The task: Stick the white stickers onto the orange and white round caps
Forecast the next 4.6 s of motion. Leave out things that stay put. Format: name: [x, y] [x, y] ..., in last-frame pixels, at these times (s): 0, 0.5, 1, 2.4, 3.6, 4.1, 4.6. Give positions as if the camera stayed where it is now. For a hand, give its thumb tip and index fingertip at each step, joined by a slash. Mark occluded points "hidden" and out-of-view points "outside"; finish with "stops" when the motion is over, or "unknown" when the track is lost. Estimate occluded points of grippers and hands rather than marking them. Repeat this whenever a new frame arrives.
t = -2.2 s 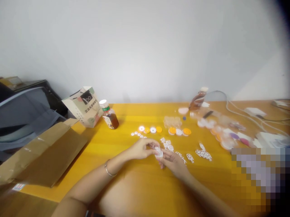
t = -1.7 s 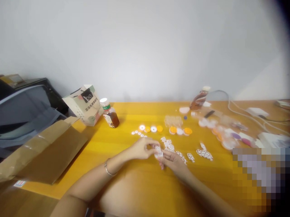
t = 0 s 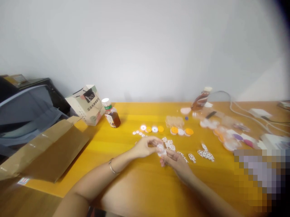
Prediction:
orange and white round cap: [161, 151] [161, 152] [162, 151] [164, 152] [161, 155] [160, 157] [160, 159]
left hand: [163, 150]/[163, 144] [162, 149]/[163, 143] [162, 150]/[163, 144] [165, 150]/[161, 145] [159, 151]/[162, 148] [158, 151]/[163, 150] [156, 153]/[163, 152]
right hand: [162, 155]/[160, 157] [161, 156]/[160, 158] [161, 155]/[158, 154] [162, 155]/[160, 150] [161, 158]/[159, 158] [160, 160]/[157, 160] [162, 160]/[160, 165]

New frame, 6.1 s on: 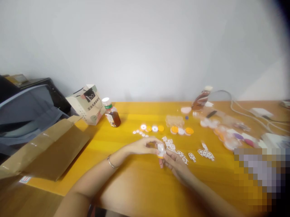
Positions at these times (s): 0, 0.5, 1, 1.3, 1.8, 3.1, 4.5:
orange and white round cap: [161, 151] [162, 148] [164, 146] stops
left hand: [160, 151]/[164, 147] [163, 153]/[165, 150] [165, 151]/[165, 149] stops
right hand: [163, 154]/[161, 158] [168, 150]/[161, 155] [167, 151]/[162, 152] [172, 148]/[162, 154] [169, 150]/[165, 147] [167, 151]/[165, 142] [170, 149]/[168, 147]

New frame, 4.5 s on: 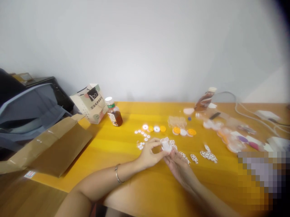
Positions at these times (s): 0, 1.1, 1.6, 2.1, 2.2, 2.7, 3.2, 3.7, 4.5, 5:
orange and white round cap: [166, 146] [201, 132] [211, 126] [210, 127] hidden hidden hidden hidden hidden hidden
small white disc: [136, 132] [136, 132] [136, 132] [136, 132] [136, 132] [136, 132] [136, 132] [153, 151] [155, 158] [155, 158]
left hand: [169, 152]/[169, 147] [165, 201]/[173, 176] [164, 210]/[173, 187] [164, 211]/[173, 187] [165, 211]/[173, 187] [166, 207]/[173, 188] [136, 131]/[137, 128] [152, 150]/[152, 150] [146, 128]/[145, 126] [148, 130]/[148, 126]
right hand: [172, 150]/[170, 147] [196, 131]/[199, 132] [210, 127]/[216, 125] [198, 128]/[202, 126] [187, 136]/[187, 134] [162, 155]/[161, 158] stops

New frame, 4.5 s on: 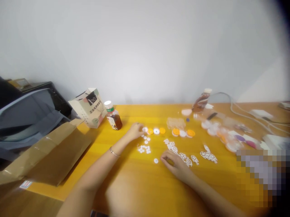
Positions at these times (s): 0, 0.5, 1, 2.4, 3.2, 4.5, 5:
large white disc with center hole: [145, 129] [147, 128] [156, 159] stops
left hand: [145, 131]/[145, 129] [148, 133]/[147, 129] [158, 165]/[158, 157] [137, 143]/[137, 144] [155, 157]/[156, 159] [152, 164]/[158, 159] [151, 165]/[157, 161]
right hand: [163, 158]/[163, 163] [163, 157]/[163, 162] [163, 156]/[163, 160] [163, 157]/[163, 160] [160, 163]/[157, 156] [160, 163]/[157, 158] [160, 163]/[156, 163]

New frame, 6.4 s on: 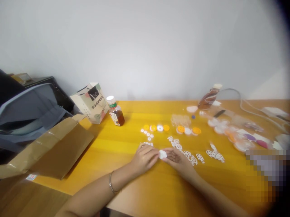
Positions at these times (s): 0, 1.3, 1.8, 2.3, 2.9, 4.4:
left hand: [156, 155]/[159, 153] [160, 156]/[161, 155] [160, 156]/[158, 155] [160, 156]/[157, 155] [147, 143]/[149, 143] [151, 145]/[151, 144]

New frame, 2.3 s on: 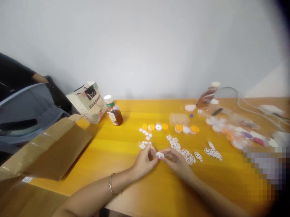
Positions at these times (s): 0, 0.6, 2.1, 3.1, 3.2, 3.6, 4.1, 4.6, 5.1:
left hand: [159, 156]/[156, 155] [146, 142]/[148, 142] [149, 144]/[150, 143] [155, 155]/[159, 156] [155, 155]/[159, 156] [153, 159]/[160, 156] [152, 156]/[159, 155] [152, 158]/[160, 156] [155, 158]/[162, 152]

